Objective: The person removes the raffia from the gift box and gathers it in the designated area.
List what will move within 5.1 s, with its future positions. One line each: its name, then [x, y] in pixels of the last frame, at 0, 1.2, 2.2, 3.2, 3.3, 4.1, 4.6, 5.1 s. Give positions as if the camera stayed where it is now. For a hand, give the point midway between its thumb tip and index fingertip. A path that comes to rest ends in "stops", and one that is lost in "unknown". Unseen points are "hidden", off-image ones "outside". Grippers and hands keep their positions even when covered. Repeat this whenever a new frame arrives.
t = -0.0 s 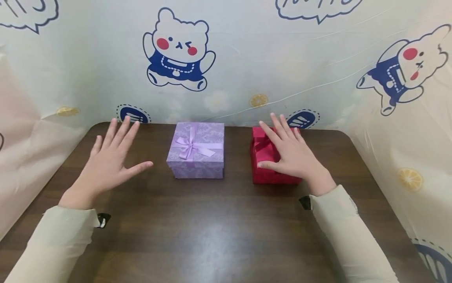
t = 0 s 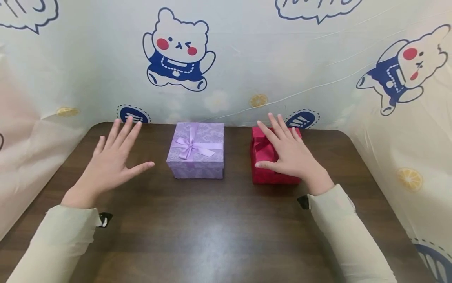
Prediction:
purple gift box lid with ribbon: [197, 143] [197, 143] [197, 143] [196, 144] [196, 143] [196, 132] [198, 130] [201, 131]
left hand: [139, 144] [166, 150] [171, 151] [171, 150] [171, 149] [171, 141] [172, 136] [168, 134]
right hand: [251, 144] [215, 150] [213, 154] [213, 153] [214, 153] [215, 144] [217, 141] [223, 135]

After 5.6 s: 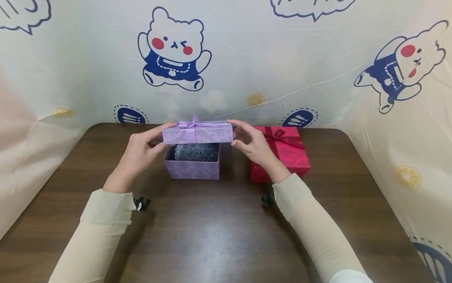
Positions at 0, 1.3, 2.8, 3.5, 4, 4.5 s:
purple gift box lid with ribbon: [198, 132] [198, 132] [192, 172] [192, 191] [192, 196] [192, 199]
left hand: [166, 133] [160, 131] [155, 156] [156, 174] [158, 181] [160, 182]
right hand: [222, 131] [227, 137] [216, 180] [215, 195] stops

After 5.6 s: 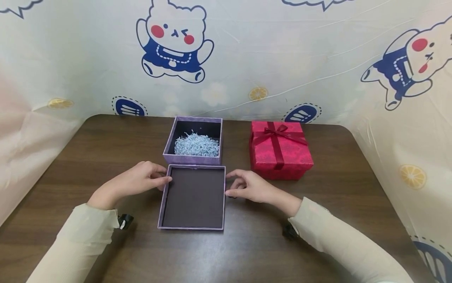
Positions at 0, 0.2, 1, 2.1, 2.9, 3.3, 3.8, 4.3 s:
bunch of light blue raffia: [196, 145] [196, 145] [196, 145] [196, 145] [196, 145] [196, 145] [201, 148] [206, 151]
left hand: [163, 181] [162, 178] [146, 139] [196, 133] [203, 139] [205, 144] unknown
right hand: [219, 186] [223, 184] [233, 142] [211, 140] stops

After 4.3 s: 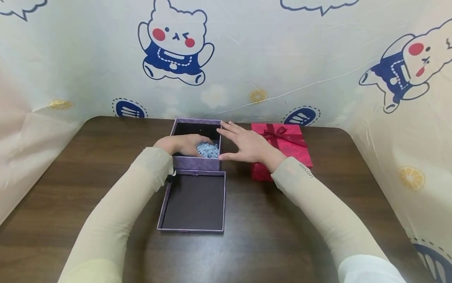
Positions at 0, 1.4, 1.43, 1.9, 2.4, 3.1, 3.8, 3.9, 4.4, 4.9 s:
bunch of light blue raffia: [206, 150] [203, 145] [203, 145] [201, 143] [199, 141] [192, 136] [178, 129] [174, 128] [155, 126] [131, 129]
left hand: [203, 151] [198, 143] [198, 143] [196, 140] [194, 134] [189, 125] [173, 116] [171, 115] [151, 113] [124, 115]

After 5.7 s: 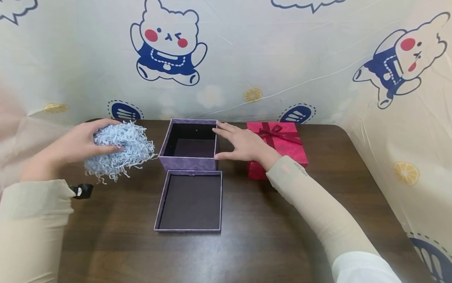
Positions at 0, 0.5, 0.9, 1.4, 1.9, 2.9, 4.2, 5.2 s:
bunch of light blue raffia: [121, 149] [127, 158] [131, 162] [133, 165] [124, 168] stops
left hand: [114, 137] [123, 147] [127, 151] [130, 153] [126, 152] [135, 143] [202, 139] [243, 151]
right hand: [207, 143] [207, 143] [207, 143] [207, 143] [207, 143] [207, 143] [276, 139] [287, 153]

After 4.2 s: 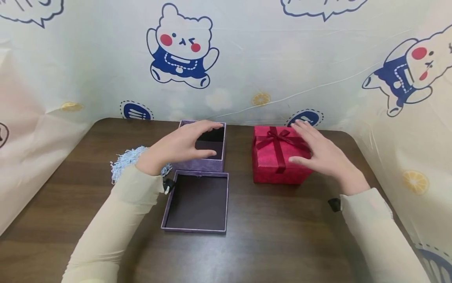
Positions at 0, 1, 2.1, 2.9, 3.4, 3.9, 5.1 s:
red gift box lid with ribbon: [282, 149] [282, 149] [283, 149] [285, 145] [286, 140] [290, 136] [288, 126]
left hand: [212, 141] [251, 154] [257, 157] [257, 156] [260, 152] [261, 145] [252, 130]
right hand: [284, 143] [294, 157] [294, 158] [296, 155] [299, 150] [302, 146] [311, 137]

